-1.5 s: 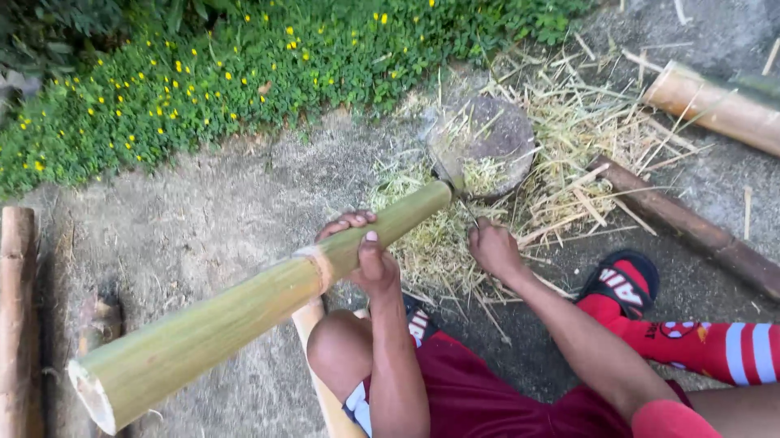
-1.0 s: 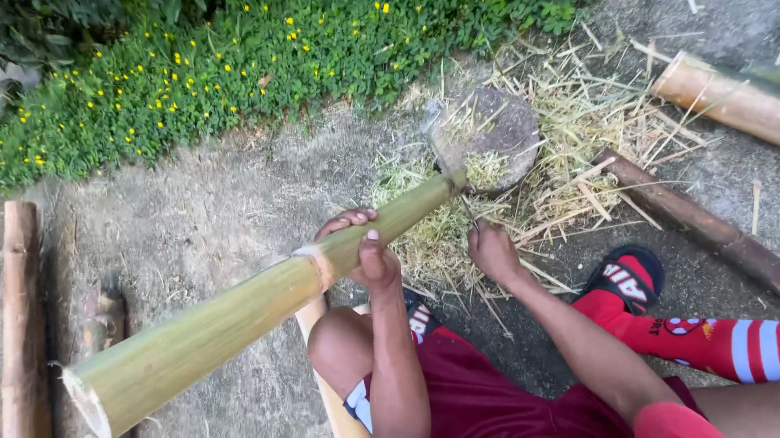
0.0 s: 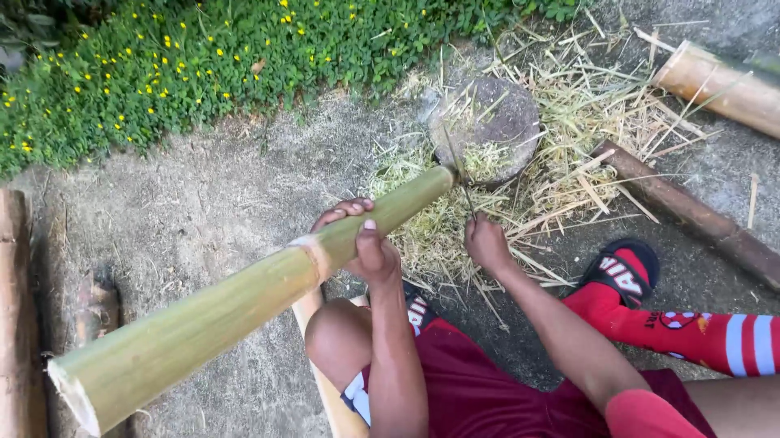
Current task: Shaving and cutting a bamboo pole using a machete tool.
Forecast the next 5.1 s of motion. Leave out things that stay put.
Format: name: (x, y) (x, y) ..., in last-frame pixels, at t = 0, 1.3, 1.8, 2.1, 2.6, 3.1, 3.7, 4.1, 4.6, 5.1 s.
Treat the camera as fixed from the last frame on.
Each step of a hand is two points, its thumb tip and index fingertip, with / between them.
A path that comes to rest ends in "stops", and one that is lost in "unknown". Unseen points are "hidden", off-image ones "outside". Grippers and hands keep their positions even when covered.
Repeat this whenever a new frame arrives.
shaved green bamboo pole: (331, 247) (329, 247) (330, 250) (328, 254) (331, 252) (326, 253) (311, 250) outside outside (271, 252)
machete: (461, 178) (448, 203) (465, 199) (467, 199) (454, 191) (462, 190) (445, 239) (445, 239) (445, 239) (482, 213)
left hand: (367, 223)/(336, 216) (363, 225)/(333, 217) (360, 227)/(333, 220) (360, 229)/(330, 223) (363, 229)/(332, 219) (362, 228)/(330, 221) (348, 225)/(316, 219) outside (134, 418)/(92, 415) (297, 231)/(277, 222)
right hand: (473, 225)/(471, 229) (467, 233)/(466, 238) (473, 219)/(477, 218) (478, 223)/(477, 227) (470, 231)/(468, 235) (472, 226)/(471, 227) (636, 278)/(640, 247) (134, 347)/(78, 383) (595, 292)/(603, 261) (487, 247)/(493, 233)

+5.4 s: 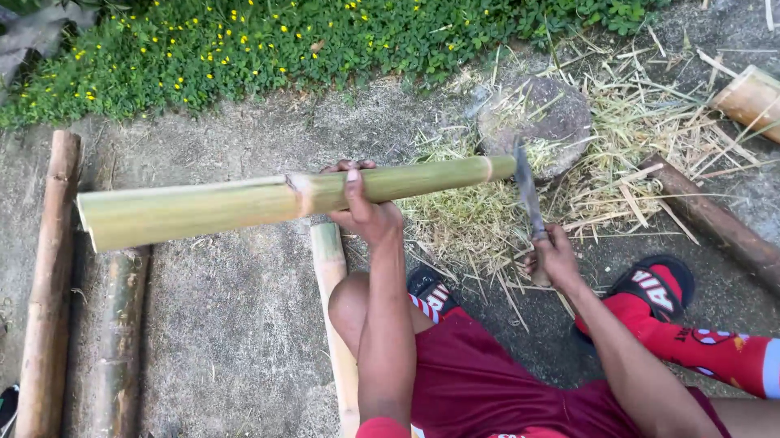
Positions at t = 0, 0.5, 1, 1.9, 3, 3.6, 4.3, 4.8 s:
shaved green bamboo pole: (327, 192) (356, 198) (363, 197) (375, 207) (377, 209) (377, 208) (370, 201) (384, 199)
machete: (530, 204) (511, 184) (510, 187) (496, 187) (510, 193) (523, 193) (564, 196) (528, 192)
left hand: (352, 173)/(333, 169) (387, 173)/(368, 174) (395, 180)/(373, 177) (408, 189)/(384, 183) (410, 191)/(386, 183) (410, 191)/(385, 183) (392, 174)/(376, 173) (376, 191)/(347, 177)
right hand: (535, 238)/(533, 229) (518, 220)/(524, 200) (522, 219)/(523, 221) (512, 226)/(518, 220) (522, 226)/(526, 226) (530, 225)/(533, 228) (564, 234)/(565, 230) (524, 238)/(527, 220)

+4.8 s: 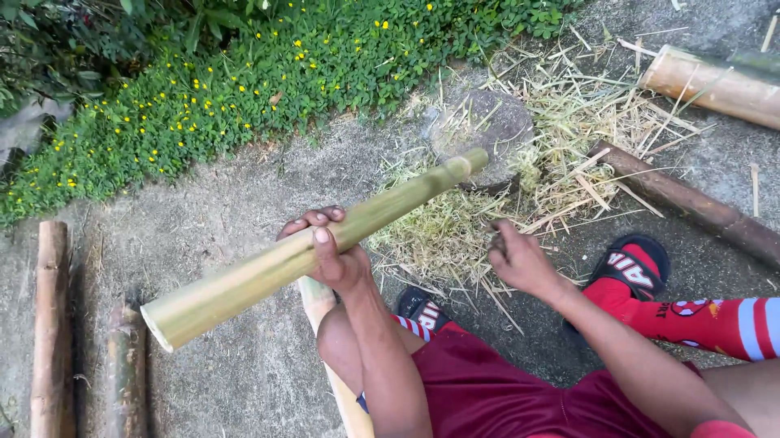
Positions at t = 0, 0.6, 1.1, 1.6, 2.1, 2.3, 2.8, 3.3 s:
shaved green bamboo pole: (336, 238) (334, 246) (335, 241) (331, 238) (336, 233) (346, 229) (347, 223) (351, 151)
machete: (483, 201) (475, 189) (478, 179) (468, 190) (488, 188) (456, 202) (448, 215) (533, 203)
left hand: (325, 232)/(297, 224) (318, 231)/(294, 233) (318, 230)/(295, 232) (319, 225)/(297, 225) (311, 237)/(285, 229) (312, 248)/(283, 228) (378, 196)/(331, 192) (413, 181)/(381, 168)
right hand: (492, 245)/(491, 227) (496, 222)/(498, 231) (501, 211)/(508, 214) (494, 223)/(497, 227) (512, 223)/(517, 225) (482, 236)/(481, 246) (474, 256)/(473, 245) (513, 283)/(531, 250)

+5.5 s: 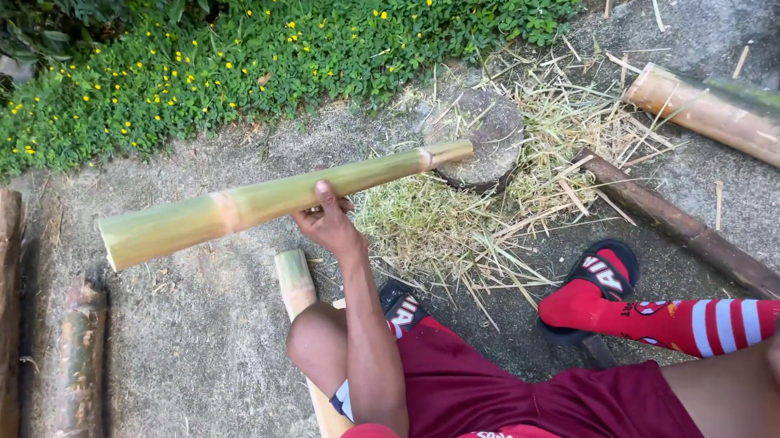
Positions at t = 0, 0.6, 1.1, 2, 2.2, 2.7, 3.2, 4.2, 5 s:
shaved green bamboo pole: (292, 193) (305, 200) (306, 199) (311, 199) (311, 200) (310, 198) (310, 206) (309, 204) (310, 200)
machete: hidden hidden (444, 181) (461, 172) (460, 174) (468, 172) (460, 180) (475, 177) (460, 178)
left hand: (319, 187)/(310, 187) (339, 175)/(305, 172) (343, 174)/(312, 171) (355, 172)/(321, 169) (356, 172)/(322, 169) (356, 172)/(323, 168) (356, 178)/(324, 173) (356, 178)/(323, 173) (359, 182)/(328, 177)

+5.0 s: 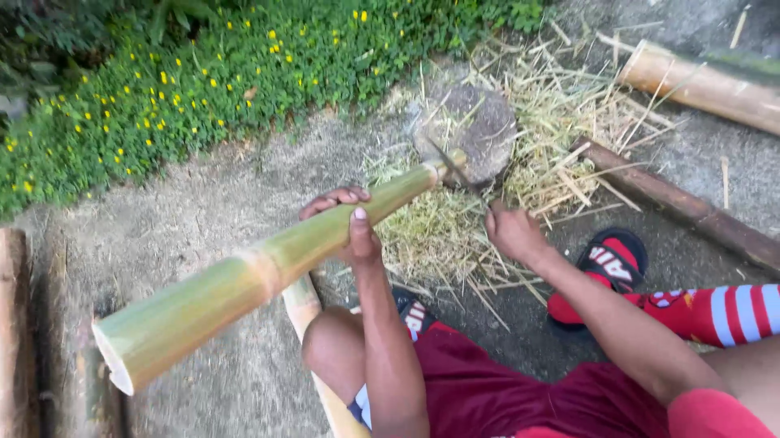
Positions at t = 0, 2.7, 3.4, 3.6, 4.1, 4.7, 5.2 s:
shaved green bamboo pole: (312, 238) (323, 239) (336, 220) stops
machete: (467, 184) hidden (361, 234) (376, 222) (408, 204) (414, 197) (449, 166)
left hand: (361, 215)/(329, 212) (291, 270)/(243, 248) (288, 259)/(242, 253) (288, 254)/(243, 252) (283, 254)/(242, 248) stops
right hand: (493, 215)/(497, 220) (622, 259)/(623, 237) (419, 270)/(406, 240) (434, 248)/(425, 228) (452, 231)/(444, 218) (454, 222)/(445, 214) (474, 203)/(474, 198)

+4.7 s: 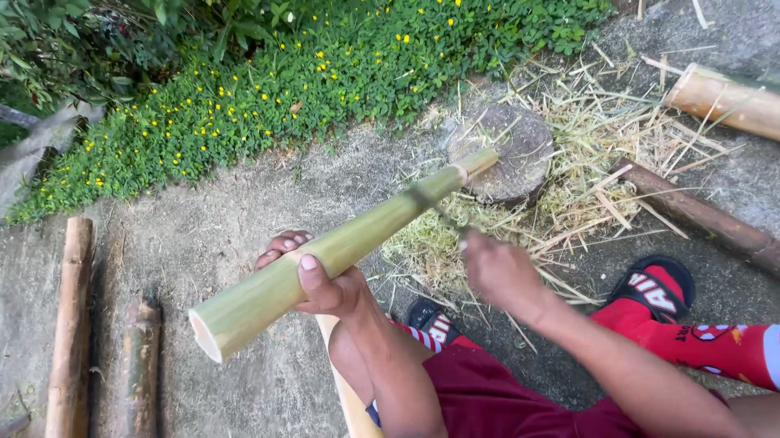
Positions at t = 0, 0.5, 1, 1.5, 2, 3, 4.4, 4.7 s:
machete: (442, 215) (479, 186) (444, 208) (437, 210) (445, 209) (472, 184) (402, 231) (449, 194)
right hand: (482, 243)/(473, 234) (503, 225)/(503, 220) (479, 235)/(476, 233) (482, 234)/(481, 226) (483, 232)/(480, 227) (506, 227)/(505, 219) (458, 260)/(453, 250) (487, 229)/(484, 227)

